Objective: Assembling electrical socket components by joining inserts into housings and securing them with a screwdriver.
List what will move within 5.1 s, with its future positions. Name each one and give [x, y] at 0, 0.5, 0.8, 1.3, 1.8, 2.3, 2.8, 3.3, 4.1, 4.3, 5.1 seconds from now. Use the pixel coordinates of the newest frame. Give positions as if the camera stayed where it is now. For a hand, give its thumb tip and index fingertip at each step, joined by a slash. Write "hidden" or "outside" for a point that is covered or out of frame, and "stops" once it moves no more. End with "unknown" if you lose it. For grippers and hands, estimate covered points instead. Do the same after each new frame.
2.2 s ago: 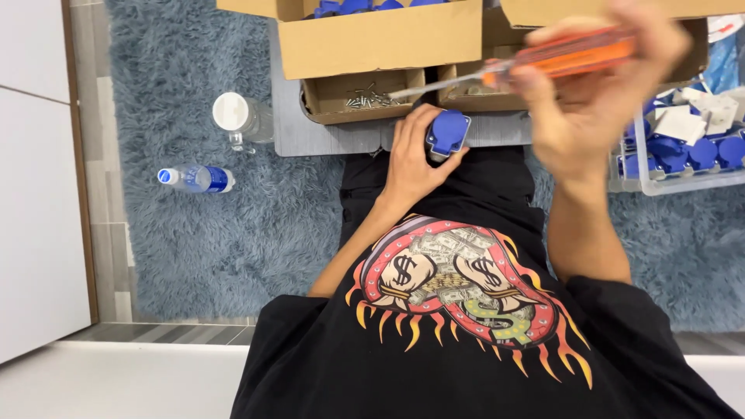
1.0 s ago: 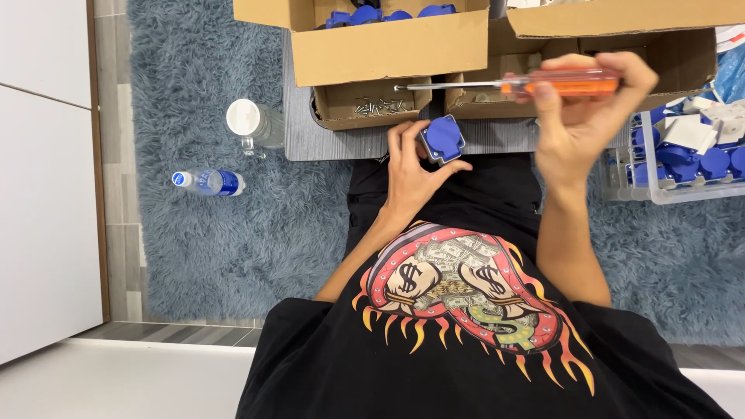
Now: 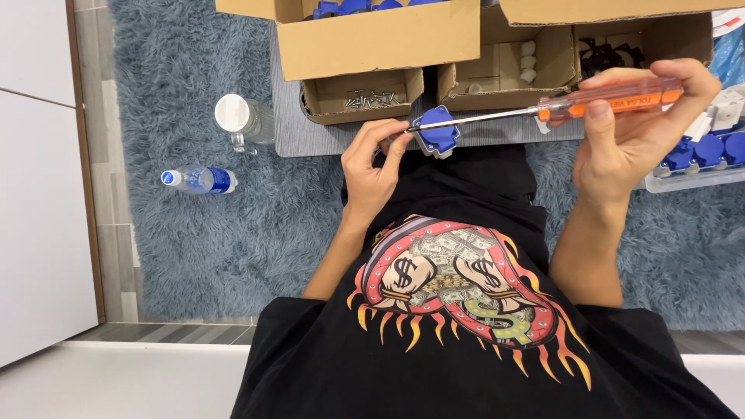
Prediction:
orange-handled screwdriver: [565, 107] [570, 103] [583, 82] [537, 75] [517, 71] [516, 75] [510, 79] [509, 84] stops
small metal screw: [410, 129] [429, 148] [466, 135] [465, 131] [462, 133] [464, 132] [462, 134] hidden hidden hidden hidden
left hand: [406, 134]/[406, 127] [426, 148]/[425, 147] [456, 160]/[438, 126] [459, 153]/[441, 114] stops
right hand: [597, 95]/[654, 75] [589, 99]/[673, 44] [584, 73]/[681, 15] [529, 73]/[583, 18] [483, 78]/[542, 14] [506, 82]/[514, 16] [475, 84]/[510, 27] [458, 91]/[511, 30] [464, 80]/[513, 27] [462, 97]/[505, 29] [449, 91]/[503, 33]

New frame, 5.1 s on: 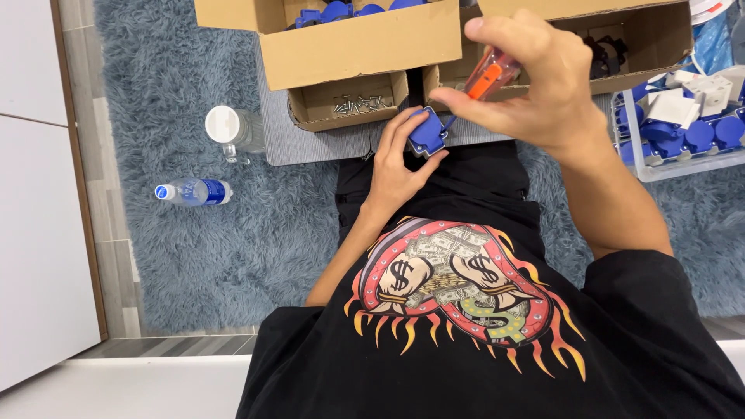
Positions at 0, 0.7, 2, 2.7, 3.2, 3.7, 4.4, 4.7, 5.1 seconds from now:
orange-handled screwdriver: [483, 81] [479, 77] [484, 86] [472, 90] [467, 81] [472, 81] [441, 211] [428, 202] [457, 195]
blue and white socket: [427, 133] [427, 132] [427, 132] [428, 133] [428, 134] [428, 132] [425, 133] [428, 143] [451, 170]
left hand: [444, 150]/[424, 114] [444, 150]/[425, 114] [444, 150]/[424, 114] [445, 150]/[425, 113] [446, 151]/[425, 115] [446, 150]/[425, 114] [445, 149]/[425, 113] [447, 163]/[422, 119] [463, 196]/[446, 139]
right hand: [429, 91]/[477, 31] [459, 100]/[465, 35] [434, 83]/[471, 42] [463, 112]/[458, 59] [433, 111]/[469, 44] [432, 84]/[492, 43] [442, 222]/[418, 198] [430, 202]/[426, 187] [477, 163]/[453, 146]

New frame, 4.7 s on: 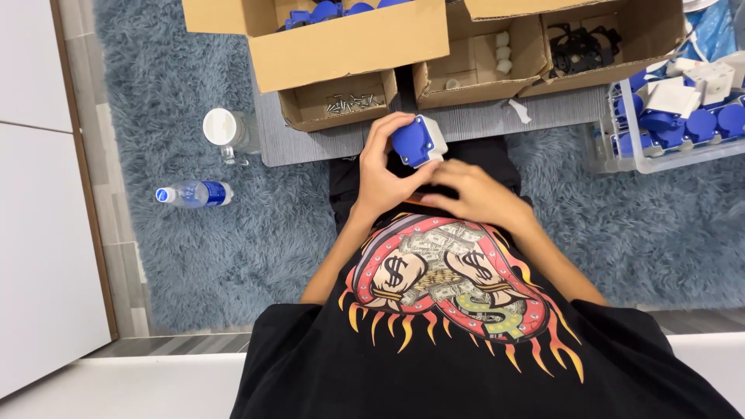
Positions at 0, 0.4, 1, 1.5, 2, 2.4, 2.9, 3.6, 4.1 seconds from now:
orange-handled screwdriver: [419, 200] [447, 193] [500, 179] stops
blue and white socket: [418, 141] [442, 167] [441, 163] [447, 164] [450, 164] [457, 161] [457, 157] [460, 158] [464, 157]
left hand: [437, 160]/[411, 117] [454, 194]/[435, 137] [442, 181]/[429, 136] [461, 190]/[444, 141] [448, 182]/[439, 128] [466, 192]/[450, 135] [449, 181]/[437, 121] [455, 194]/[441, 124] [461, 188]/[459, 143]
right hand: [423, 199]/[419, 184] [470, 159]/[446, 143] [453, 181]/[454, 130] [466, 168]/[456, 125] [460, 194]/[463, 136] [473, 166]/[468, 119] [464, 185]/[474, 134] [462, 185]/[469, 143] [484, 157]/[473, 114]

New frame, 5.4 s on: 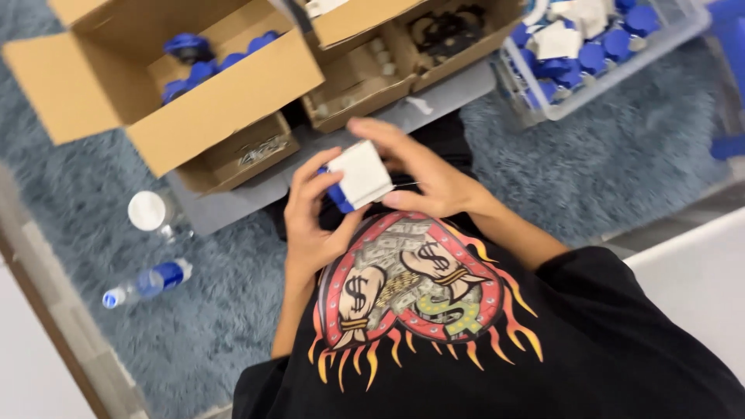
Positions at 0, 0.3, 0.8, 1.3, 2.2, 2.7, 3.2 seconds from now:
blue and white socket: [356, 177] [357, 175] [362, 175] [361, 180] [357, 178] [363, 179] [467, 120]
left hand: [369, 204]/[343, 172] [374, 207]/[336, 150] [374, 203]/[351, 172] [370, 200]/[337, 161] [353, 201]/[325, 175] [361, 203]/[339, 180] [359, 196]/[343, 172]
right hand: [381, 202]/[354, 131] [372, 196]/[360, 137] [376, 197]/[361, 126] [364, 208]/[360, 150] [366, 194]/[367, 166] [366, 198]/[363, 155] [446, 143]/[467, 95]

